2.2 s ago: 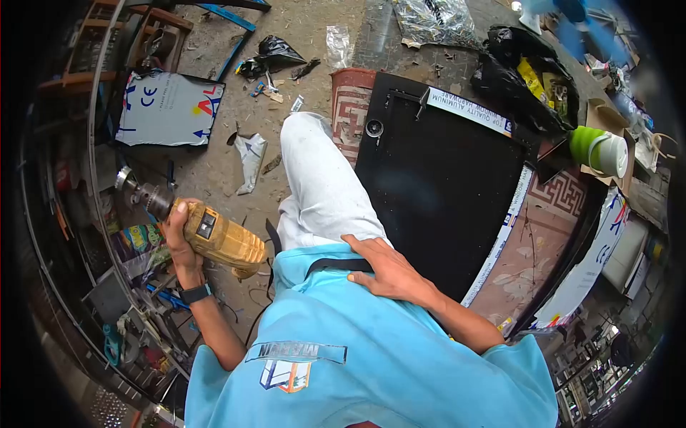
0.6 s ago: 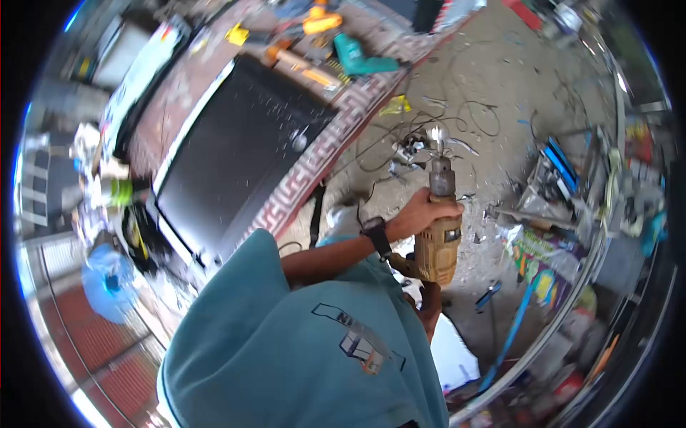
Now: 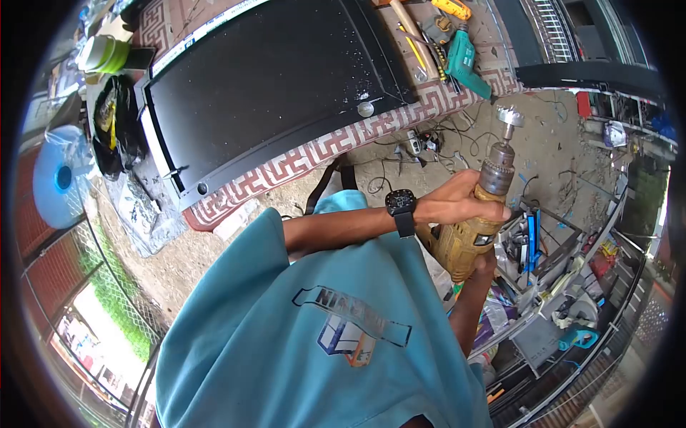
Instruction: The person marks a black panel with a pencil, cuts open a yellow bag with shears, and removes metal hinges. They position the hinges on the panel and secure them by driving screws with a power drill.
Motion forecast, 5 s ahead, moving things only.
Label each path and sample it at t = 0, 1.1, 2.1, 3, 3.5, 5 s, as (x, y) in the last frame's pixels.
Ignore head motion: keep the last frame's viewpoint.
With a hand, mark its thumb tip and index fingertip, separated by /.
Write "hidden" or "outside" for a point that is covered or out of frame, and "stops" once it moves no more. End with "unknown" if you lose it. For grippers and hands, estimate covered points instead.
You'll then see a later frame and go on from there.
yellow corded drill with hole cutter: (472, 225) (492, 56) (491, 64) stops
yellow pencil: (414, 49) (414, 49) (413, 35) (413, 45) hidden (411, 24)
left hand: (505, 216)/(494, 208) (379, 196)/(375, 199) (378, 231)/(374, 232) (361, 246)/(357, 247) (307, 270)/(311, 268) (332, 228)/(332, 231)
right hand: (477, 260)/(472, 215) (483, 67)/(504, 47) (408, 49)/(404, 41) (392, 31)/(395, 24) (392, 36)/(388, 27) (416, 40)/(409, 25)

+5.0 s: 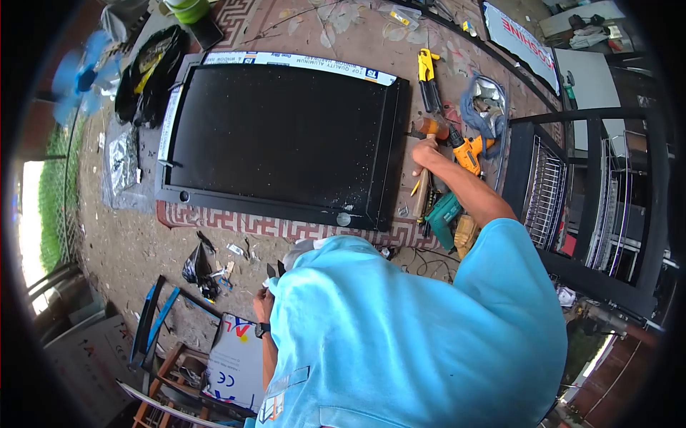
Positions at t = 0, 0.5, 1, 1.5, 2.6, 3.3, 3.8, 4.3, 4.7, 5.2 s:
wooden-handled mallet: (428, 153) (459, 143) stops
yellow pencil: (417, 184) (417, 184) (419, 168) (245, 176) (170, 198) (167, 196) (180, 185) (231, 177) (336, 208) (417, 190)
small round metal disc: (184, 196) (184, 196) (184, 196) (184, 196) (184, 196) (185, 197) (181, 197) (140, 207) (137, 189) (137, 189)
left hand: (268, 288)/(267, 289) (272, 288)/(273, 289) (264, 281)/(265, 282) (244, 285)/(246, 286) (175, 203)/(174, 195) (180, 200)/(182, 192) (179, 204)/(177, 192) (138, 210)/(141, 206) (135, 196)/(137, 203) (175, 258)/(178, 266)
right hand: (420, 175)/(424, 158) (449, 158)/(450, 148) (414, 183)/(418, 183) (268, 167)/(269, 164) (182, 197)/(184, 196) (180, 196)/(181, 192) (187, 191)/(188, 189) (237, 177)/(238, 173) (338, 200)/(336, 204) (412, 189)/(418, 189)

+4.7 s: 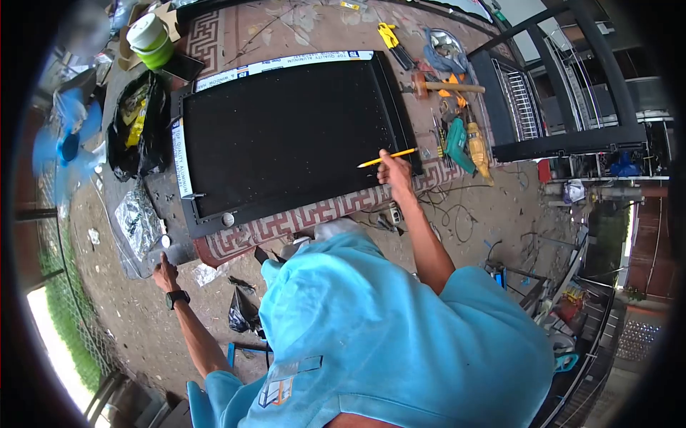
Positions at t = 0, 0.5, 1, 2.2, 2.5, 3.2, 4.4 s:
yellow pencil: (387, 157) (430, 128) (413, 123) stops
yellow hinge bag: (137, 124) (137, 124) (137, 124) (137, 124) (137, 106) (329, 121) (366, 98)
left hand: (164, 253)/(168, 259) (234, 295)/(238, 303) (291, 268)/(290, 277) (142, 137)/(133, 139) (124, 105)/(121, 103) (297, 71)/(293, 79) (351, 49)/(344, 56)
right hand: (382, 154)/(380, 160) (427, 130)/(430, 129) (401, 139)/(401, 136) (305, 218)/(308, 214) (307, 202)/(310, 195) (372, 137)/(335, 131) (402, 116)/(392, 100)

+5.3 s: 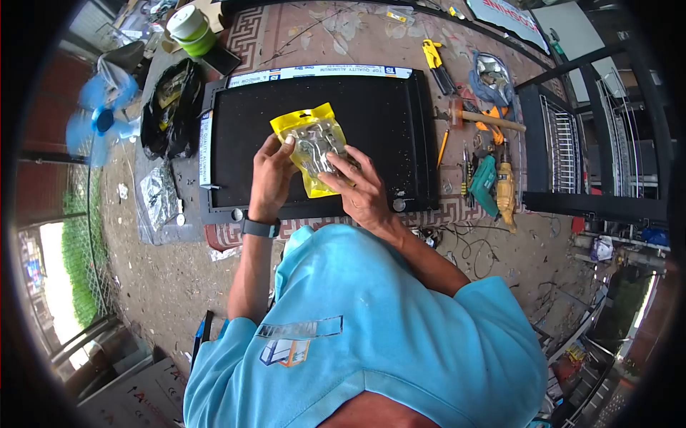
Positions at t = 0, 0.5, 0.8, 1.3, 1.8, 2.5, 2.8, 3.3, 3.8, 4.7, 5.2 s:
yellow hinge bag: (315, 149) (351, 145) (379, 139) (391, 133) (345, 148) (173, 218) (176, 199) (351, 146) (441, 135) (447, 140) (390, 152)
black and yellow utility knife: (464, 175) (464, 175) (466, 164) (469, 165) (393, 170) (184, 203) (192, 185) (372, 141) (455, 140) (456, 154) (448, 168)
left hand: (286, 135)/(298, 131) (341, 132)/(331, 114) (365, 117)/(362, 107) (390, 115)/(390, 108) (334, 137)/(341, 118) (166, 215)/(159, 189) (171, 186)/(172, 165) (352, 134)/(364, 114) (443, 130)/(469, 110) (442, 138)/(455, 113) (397, 121)/(386, 103)
right hand: (345, 181)/(324, 173) (395, 175)/(398, 153) (456, 168)/(465, 156) (459, 170)/(468, 157) (388, 175)/(384, 147) (197, 206)/(190, 192) (209, 184)/(194, 174) (383, 158)/(377, 135) (460, 160)/(463, 140) (448, 167)/(462, 152) (400, 110)/(387, 104)

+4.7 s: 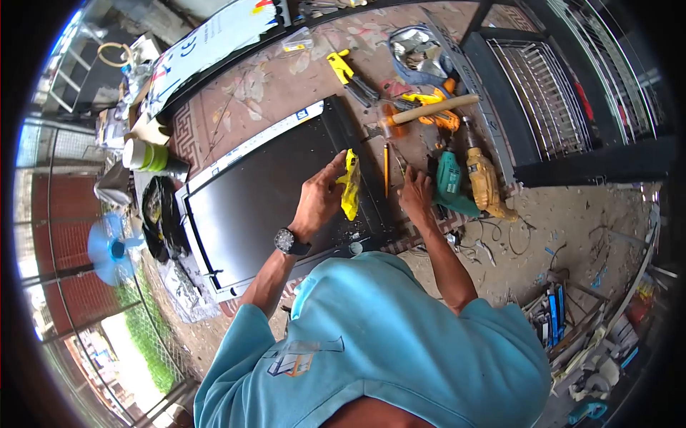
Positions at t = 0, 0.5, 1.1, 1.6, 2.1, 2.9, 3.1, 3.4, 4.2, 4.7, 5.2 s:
yellow hinge bag: (350, 184) (292, 228) (226, 255) (164, 251) (160, 211) (191, 241) (193, 223) (188, 264) (203, 322) (197, 313) (191, 313)
black and yellow utility knife: (404, 168) (399, 187) stops
metal concealed hinge: hidden hidden hidden (245, 233) (252, 248) (259, 227) stops
metal concealed hinge: hidden hidden hidden (251, 233) (259, 252) (280, 206) stops
small metal hinge cover plate: hidden hidden hidden (240, 263) (240, 263) (240, 263) (240, 263) (240, 263) (213, 279) (200, 280) (199, 290)
small metal hinge cover plate: hidden hidden hidden hidden hidden (279, 255) (279, 255) (274, 255) (223, 281) (202, 281) (203, 287)
left hand: (341, 187)/(342, 152) (275, 205)/(266, 187) (217, 260)/(217, 252) (156, 256)/(166, 254) (164, 222)/(167, 218) (190, 245)/(197, 241) (190, 235)/(194, 230) (183, 267)/(184, 262) (195, 302)/(198, 299) (199, 294)/(193, 289) (196, 292)/(196, 289)
right hand: (400, 186)/(408, 164) (279, 187)/(275, 180) (242, 224)/(233, 233) (237, 220)/(239, 225) (232, 234)/(242, 236) (275, 200)/(285, 199) (280, 224)/(285, 205) (263, 264)/(263, 252) (209, 286)/(207, 281) (193, 288)/(192, 282) (230, 231)/(231, 224)

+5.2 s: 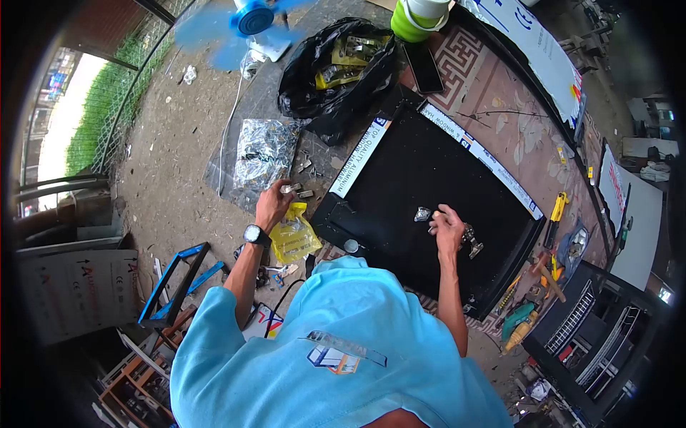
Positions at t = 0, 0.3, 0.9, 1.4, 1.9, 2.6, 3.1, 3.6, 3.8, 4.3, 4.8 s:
yellow hinge bag: (293, 233) (322, 193) (402, 277) (434, 301) (421, 304) (416, 284) (532, 219) (584, 219) stops
left hand: (293, 192)/(287, 182) (304, 163)/(308, 165) (404, 250)/(395, 255) (409, 313)/(407, 308) (389, 336)/(389, 327) (369, 328)/(367, 318) (346, 316)/(343, 308) (361, 309)/(356, 310) (368, 304)/(364, 306) (392, 294)/(387, 292) (398, 309)/(391, 297)
right hand: (436, 214)/(437, 206) (456, 245)/(458, 240) (418, 283)/(417, 275) (414, 327)/(412, 311) (416, 334)/(415, 325) (416, 315)/(413, 307) (532, 258)/(528, 253) (492, 298)/(492, 291) (498, 309)/(498, 305) (486, 279)/(488, 273) (474, 250)/(476, 242)

